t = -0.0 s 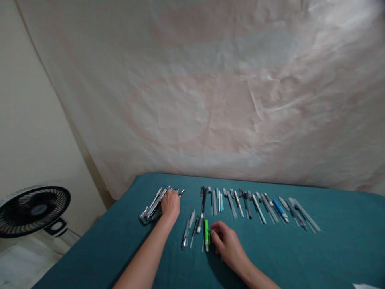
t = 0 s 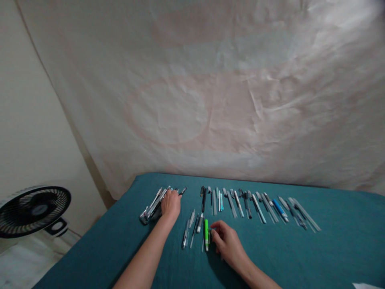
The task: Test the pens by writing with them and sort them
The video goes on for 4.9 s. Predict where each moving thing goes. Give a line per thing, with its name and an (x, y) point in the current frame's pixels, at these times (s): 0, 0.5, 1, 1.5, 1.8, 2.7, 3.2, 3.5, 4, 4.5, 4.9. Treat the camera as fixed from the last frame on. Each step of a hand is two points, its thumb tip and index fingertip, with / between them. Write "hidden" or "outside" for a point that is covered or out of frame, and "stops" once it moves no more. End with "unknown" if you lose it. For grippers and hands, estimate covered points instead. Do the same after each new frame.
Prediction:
clear pen with black grip: (180, 196) (218, 255) (220, 262) (217, 264) (216, 264) (202, 231) (206, 235) (205, 234) (204, 233) (210, 236) (216, 240)
clear pen cap with black clip: (184, 190) (221, 226) (217, 230) (217, 231) (217, 231) (216, 219) (213, 220) stops
left hand: (182, 195)/(179, 194) (224, 236)/(223, 239) (219, 234)/(224, 243) (219, 231)/(223, 240) (219, 232)/(223, 240) (211, 227)/(213, 234) (211, 243)/(211, 236) (208, 240)/(208, 234) (207, 238)/(207, 233) (220, 239)/(221, 235) (218, 236)/(223, 244)
right hand: (212, 229)/(210, 230) (224, 218)/(219, 222) (219, 221)/(218, 231) (217, 224)/(221, 233) (218, 223)/(220, 232) (219, 221)/(217, 219) (218, 230)/(215, 224) (218, 230)/(215, 226) (217, 229)/(214, 225) (217, 225)/(216, 230) (221, 220)/(216, 225)

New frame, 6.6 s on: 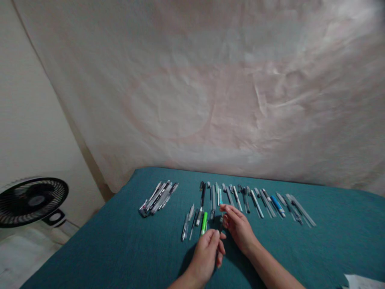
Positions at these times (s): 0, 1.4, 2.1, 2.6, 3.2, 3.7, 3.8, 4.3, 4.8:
clear pen with black grip: (220, 230) (216, 229) (221, 236) (222, 236) (215, 248) (216, 249) (216, 245) (221, 236) (218, 234)
thin ink refill: hidden hidden (228, 213) (228, 215) hidden hidden hidden (214, 236) (214, 236)
left hand: (218, 230)/(225, 238) (215, 229)/(221, 235) (222, 235)/(226, 243) (223, 237)/(227, 245) (213, 230)/(220, 240) (217, 233)/(220, 241) (216, 231)/(220, 240) (176, 196)/(177, 194) (172, 199)/(171, 197)
right hand: (227, 209)/(221, 208) (214, 224)/(211, 222) (233, 200)/(230, 202) (229, 204)/(229, 210) (220, 213)/(219, 222) (216, 225)/(217, 231) (219, 221)/(219, 227) (219, 215)/(221, 221) (221, 217)/(220, 226)

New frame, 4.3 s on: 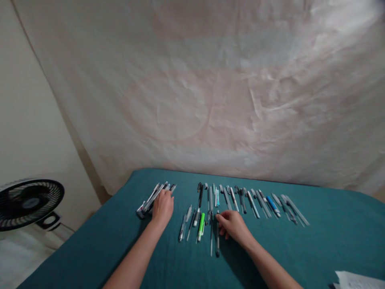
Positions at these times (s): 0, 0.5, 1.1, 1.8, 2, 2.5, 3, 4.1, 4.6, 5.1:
clear pen with black grip: (218, 237) (215, 235) (212, 232) stops
translucent grey pen: (172, 189) (167, 191) (171, 198) (165, 204) (166, 202) (217, 216) (238, 238) stops
frosted pen tip section: hidden hidden (174, 189) (165, 192) (166, 193) (223, 203) (239, 219) stops
left hand: (174, 197)/(175, 195) (169, 200)/(168, 199) (170, 205)/(174, 202) (169, 208)/(170, 205) (170, 208)/(171, 205) (216, 226)/(220, 224) (238, 240)/(241, 245) stops
right hand: (215, 216)/(217, 221) (218, 218)/(217, 226) (220, 223)/(219, 229) (219, 223)/(219, 230) (219, 221)/(218, 228) (237, 201)/(228, 206) (235, 206)/(238, 216) (235, 211)/(237, 220) (236, 212)/(235, 218) (236, 211)/(235, 216)

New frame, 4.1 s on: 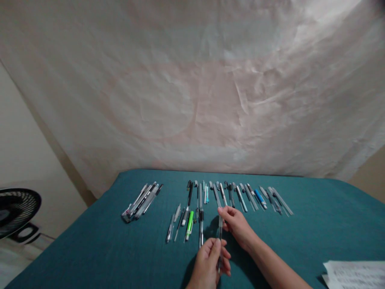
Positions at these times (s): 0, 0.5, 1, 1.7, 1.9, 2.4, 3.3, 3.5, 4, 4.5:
translucent grey pen: (220, 237) (220, 237) (221, 238) (221, 239) (221, 239) (225, 247) (213, 252) (214, 255) (216, 256) (217, 258)
frosted pen tip section: (220, 218) (221, 217) (222, 217) (220, 216) (221, 217) (232, 202) (203, 220) stops
black ink refill: hidden hidden hidden hidden hidden (228, 226) (211, 226) (212, 230) (214, 230) (216, 226)
left hand: (219, 238)/(225, 244) (219, 237)/(226, 243) (220, 238)/(226, 244) (218, 238)/(226, 245) (219, 238)/(226, 245) (226, 245)/(231, 245) (212, 243)/(219, 243) (213, 242)/(218, 244) (215, 244)/(220, 245) (217, 245)/(222, 248)
right hand: (220, 209)/(222, 218) (220, 210)/(220, 216) (221, 209)/(220, 214) (223, 206)/(216, 210) (221, 208)/(222, 216) (237, 194)/(233, 193) (208, 208)/(209, 212) (214, 206)/(211, 216) (213, 213)/(212, 221) (216, 208)/(214, 213)

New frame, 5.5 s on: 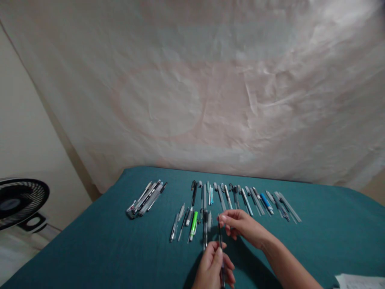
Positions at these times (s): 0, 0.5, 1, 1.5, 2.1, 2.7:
translucent grey pen: (221, 259) (225, 260) (224, 260) (220, 240) (222, 230) (220, 230)
black ink refill: (220, 229) (228, 213) (213, 229) (213, 229) hidden hidden
left hand: (220, 245)/(225, 248) (226, 250)/(229, 251) (223, 248)/(228, 250) (222, 249)/(224, 251) (218, 239)/(218, 226) (222, 238)/(221, 228)
right hand: (223, 218)/(220, 225) (231, 201)/(230, 204) (217, 216)/(220, 225) (224, 221)/(222, 224) (221, 217)/(220, 216) (221, 225)/(218, 220)

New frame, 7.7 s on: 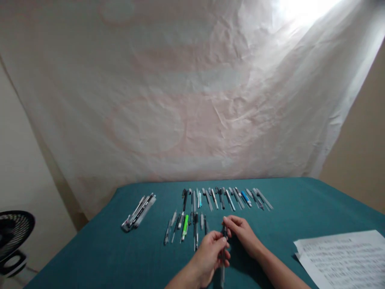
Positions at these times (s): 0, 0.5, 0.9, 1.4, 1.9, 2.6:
grey pen with dark grip: (223, 255) (225, 264) (222, 270) (224, 270) (225, 261) (225, 261)
dark pen cap: (224, 227) (222, 234) (222, 235) (223, 225) (210, 215) (210, 217)
right hand: (226, 218)/(225, 229) (221, 228)/(226, 237) (222, 228)/(227, 237) (226, 218)/(225, 225) (208, 212)/(212, 214) (213, 223)/(210, 211)

